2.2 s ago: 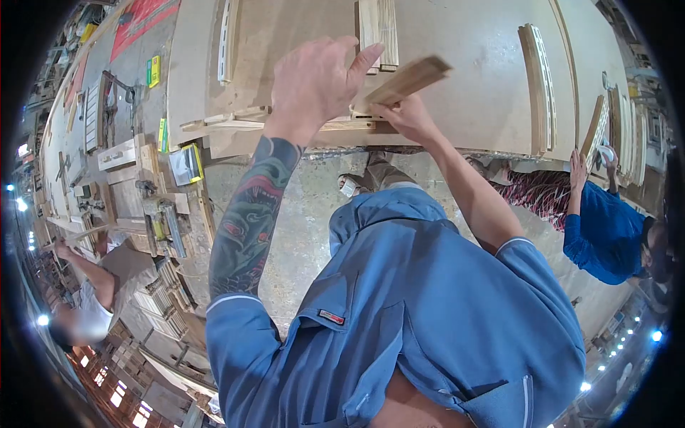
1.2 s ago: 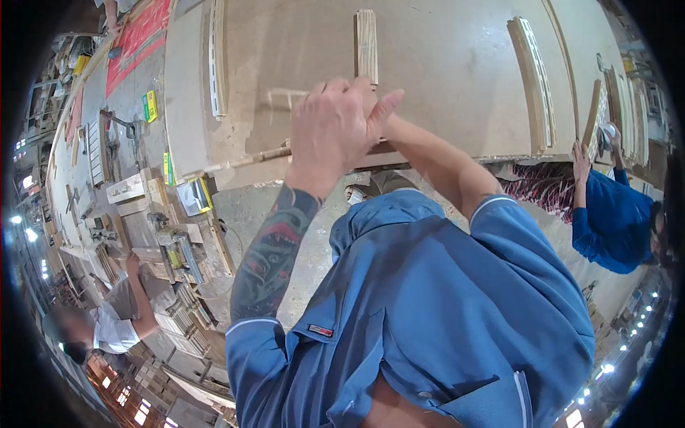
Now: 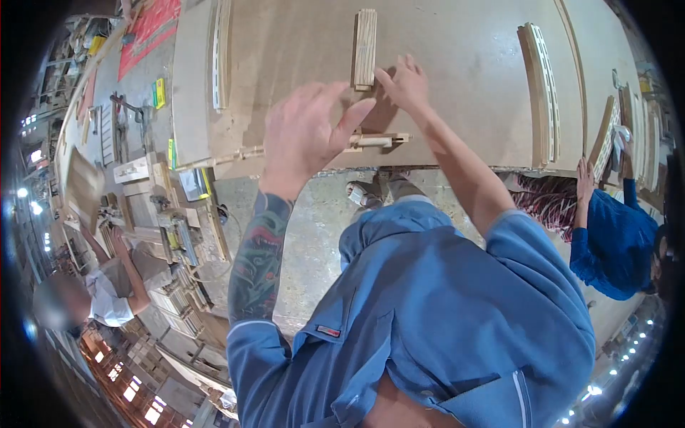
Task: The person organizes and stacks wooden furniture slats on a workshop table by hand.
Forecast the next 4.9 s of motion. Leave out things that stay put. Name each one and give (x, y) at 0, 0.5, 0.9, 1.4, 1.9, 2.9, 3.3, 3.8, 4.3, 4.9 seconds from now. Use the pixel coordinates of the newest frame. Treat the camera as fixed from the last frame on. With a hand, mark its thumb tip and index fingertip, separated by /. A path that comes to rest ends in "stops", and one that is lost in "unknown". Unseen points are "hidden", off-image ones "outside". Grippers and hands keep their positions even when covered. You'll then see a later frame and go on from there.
slotted rail with fitted slats: (246, 153) (246, 153) (246, 153) (277, 152) (194, 111) (172, 32) hidden hidden hidden hidden
wooden slat: (370, 141) (370, 141) (370, 141) (322, 147) (216, 85) hidden hidden hidden hidden hidden
wooden slat: (365, 48) (434, 88) (420, 132) (383, 146) (257, 70) hidden hidden hidden hidden hidden
left hand: (366, 105)/(341, 89) (361, 108)/(332, 90) (362, 106)/(336, 92) (179, 223)/(189, 204) (243, 144)/(262, 134) (300, 104)/(301, 103) (371, 185)/(369, 168) (494, 388)/(501, 389) outside outside
right hand: (381, 74)/(397, 55) (404, 106)/(404, 101) (408, 146)/(402, 134) (386, 136)/(374, 125) (323, 64)/(325, 50) (400, 215)/(411, 207) (364, 319)/(366, 316) (373, 354)/(373, 349) outside outside

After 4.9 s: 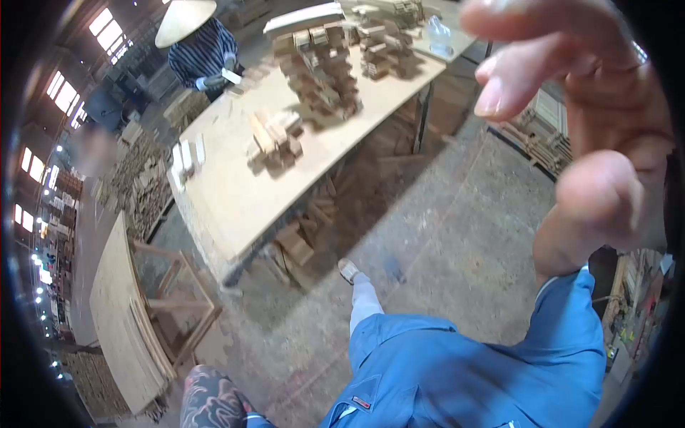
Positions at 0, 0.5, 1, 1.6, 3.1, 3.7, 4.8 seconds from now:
crisscrossed stack of wooden slats: (316, 64) (316, 64) (299, 81) (298, 87) (503, 396) outside hidden
right hand: (561, 162)/outside (374, 48)/(377, 42) (341, 65)/(339, 66) (338, 65)/(336, 64) outside outside unknown

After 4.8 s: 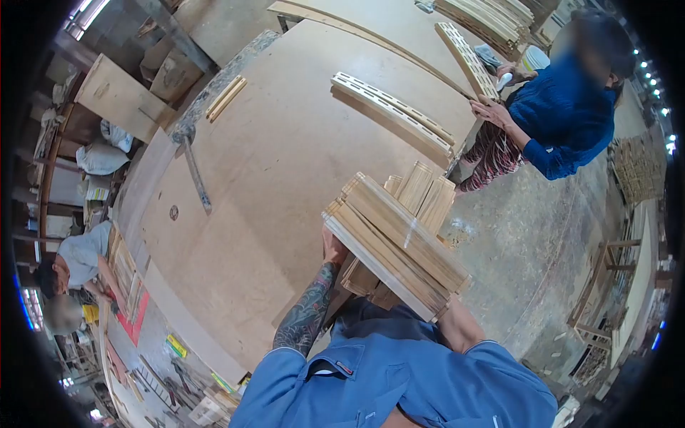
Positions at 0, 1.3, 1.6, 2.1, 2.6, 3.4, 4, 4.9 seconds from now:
crisscrossed stack of wooden slats: (394, 244) (395, 225) (367, 168) (298, 116) (281, 104) (292, 109) stops
wooden slat: hidden hidden hidden hidden hidden (234, 289) (219, 279) (216, 300)
left hand: (360, 236)/(355, 222) (352, 238)/(351, 205) (332, 202)/(323, 176) (283, 157)/(272, 137) (281, 102)/(283, 123) (240, 296)/(236, 294) (232, 288)/(223, 290) (226, 299)/(220, 307)
right hand: (419, 259)/(420, 245) (358, 271)/(368, 189) (336, 182)/(304, 124) (277, 110)/(252, 73) (281, 95)/(299, 77) (249, 268)/(255, 250) (247, 271)/(257, 261) (261, 246)/(275, 231)

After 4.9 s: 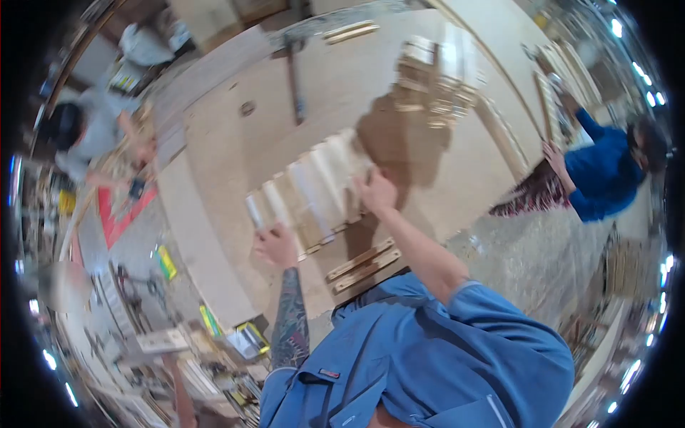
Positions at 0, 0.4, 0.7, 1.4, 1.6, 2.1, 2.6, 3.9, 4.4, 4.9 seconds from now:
long slotted wooden rail: (501, 134) (501, 134) (495, 120) (496, 134) (491, 151) (279, 247) (204, 207) (203, 181) stops
long slotted wooden rail: (516, 91) (516, 91) (530, 112) (531, 130) (525, 148) (283, 254) hidden (370, 266) (357, 270) (363, 267)
wooden slat: (359, 166) (351, 124) (351, 124) (351, 124) (351, 124) (351, 124) (351, 124) (360, 135) (301, 263) (304, 302)
wooden slat: (264, 219) (267, 204) (267, 204) (267, 204) (267, 204) (267, 204) (267, 204) (264, 189) (264, 205) (264, 205)
left hand: (280, 221)/(262, 229) (290, 228)/(268, 229) (455, 188)/(443, 175) (491, 187)/(478, 181) (498, 191)/(480, 186) (303, 293)/(289, 290) (214, 244)/(206, 239) (275, 205)/(263, 209) (373, 279)/(362, 266) (369, 275)/(357, 258)
right hand: (355, 177)/(372, 169) (472, 156)/(482, 145) (512, 163)/(526, 141) (503, 180)/(517, 174) (480, 210)/(492, 200) (424, 266)/(424, 255) (378, 275)/(378, 250) (370, 148)/(376, 140) (300, 294)/(298, 286) (303, 312)/(298, 305)

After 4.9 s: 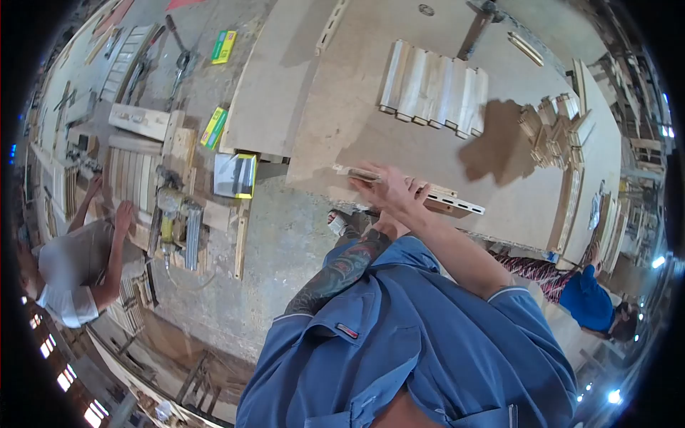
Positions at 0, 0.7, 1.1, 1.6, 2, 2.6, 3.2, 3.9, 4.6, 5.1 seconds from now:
long slotted wooden rail: (423, 194) (449, 191) stops
wooden slat: (409, 83) (407, 110) (424, 151) (400, 173) hidden hidden hidden hidden hidden hidden
wooden slat: (393, 77) (393, 77) (393, 77) (393, 77) (393, 77) (415, 89) (412, 192) hidden hidden hidden
wooden slat: (425, 88) (425, 88) (425, 88) (425, 88) (425, 88) (425, 88) (425, 88) (380, 103) (432, 192) hidden
left hand: (421, 205)/(428, 182) (472, 120)/(462, 95) (454, 129)/(449, 118) (443, 126)/(438, 115) (451, 161)/(446, 135) (451, 159)/(434, 142) (441, 150)/(432, 134) (467, 165)/(444, 138) (466, 169)/(434, 140) (445, 156)/(431, 128)
right hand: (355, 183)/(355, 172) (406, 139)/(416, 137) (400, 171)/(398, 161) (387, 183)/(384, 167) (381, 191)/(378, 177) (413, 123)/(413, 121) (405, 198)/(399, 186) (404, 131)/(409, 108) (428, 203)/(426, 189) (431, 116)/(441, 98)

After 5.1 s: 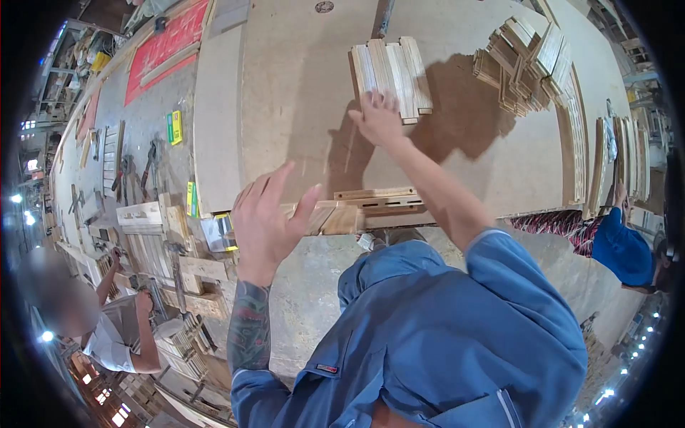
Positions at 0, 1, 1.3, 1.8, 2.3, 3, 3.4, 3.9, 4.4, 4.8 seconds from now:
wooden slat: (365, 73) (391, 194) hidden hidden hidden hidden hidden hidden hidden hidden
wooden slat: (382, 71) (382, 71) (382, 71) (352, 88) (435, 184) (406, 216) stops
wooden slat: (401, 81) (401, 81) (401, 81) (401, 81) (401, 81) (403, 73) (376, 137) (447, 192) (436, 209) (436, 209)
wooden slat: (417, 75) (417, 75) (417, 75) (417, 75) (417, 75) (417, 75) (417, 75) (417, 75) (417, 75) (375, 111)
left hand: (314, 189)/(291, 166) (398, 190)/(376, 148) (410, 202)/(387, 165) (407, 197)/(388, 171) (407, 196)/(388, 174) (408, 191)/(387, 166) (408, 195)/(382, 171) (406, 189)/(378, 164) (403, 197)/(378, 170) (376, 183)/(348, 167)
right hand: (357, 119)/(361, 95) (370, 214)/(370, 200) (377, 214)/(376, 202) (362, 129)/(362, 101) (406, 201)/(404, 191) (397, 118)/(402, 96) (404, 167)/(404, 152) (423, 206)/(422, 197) (431, 192)/(428, 181) (402, 132)/(410, 125)

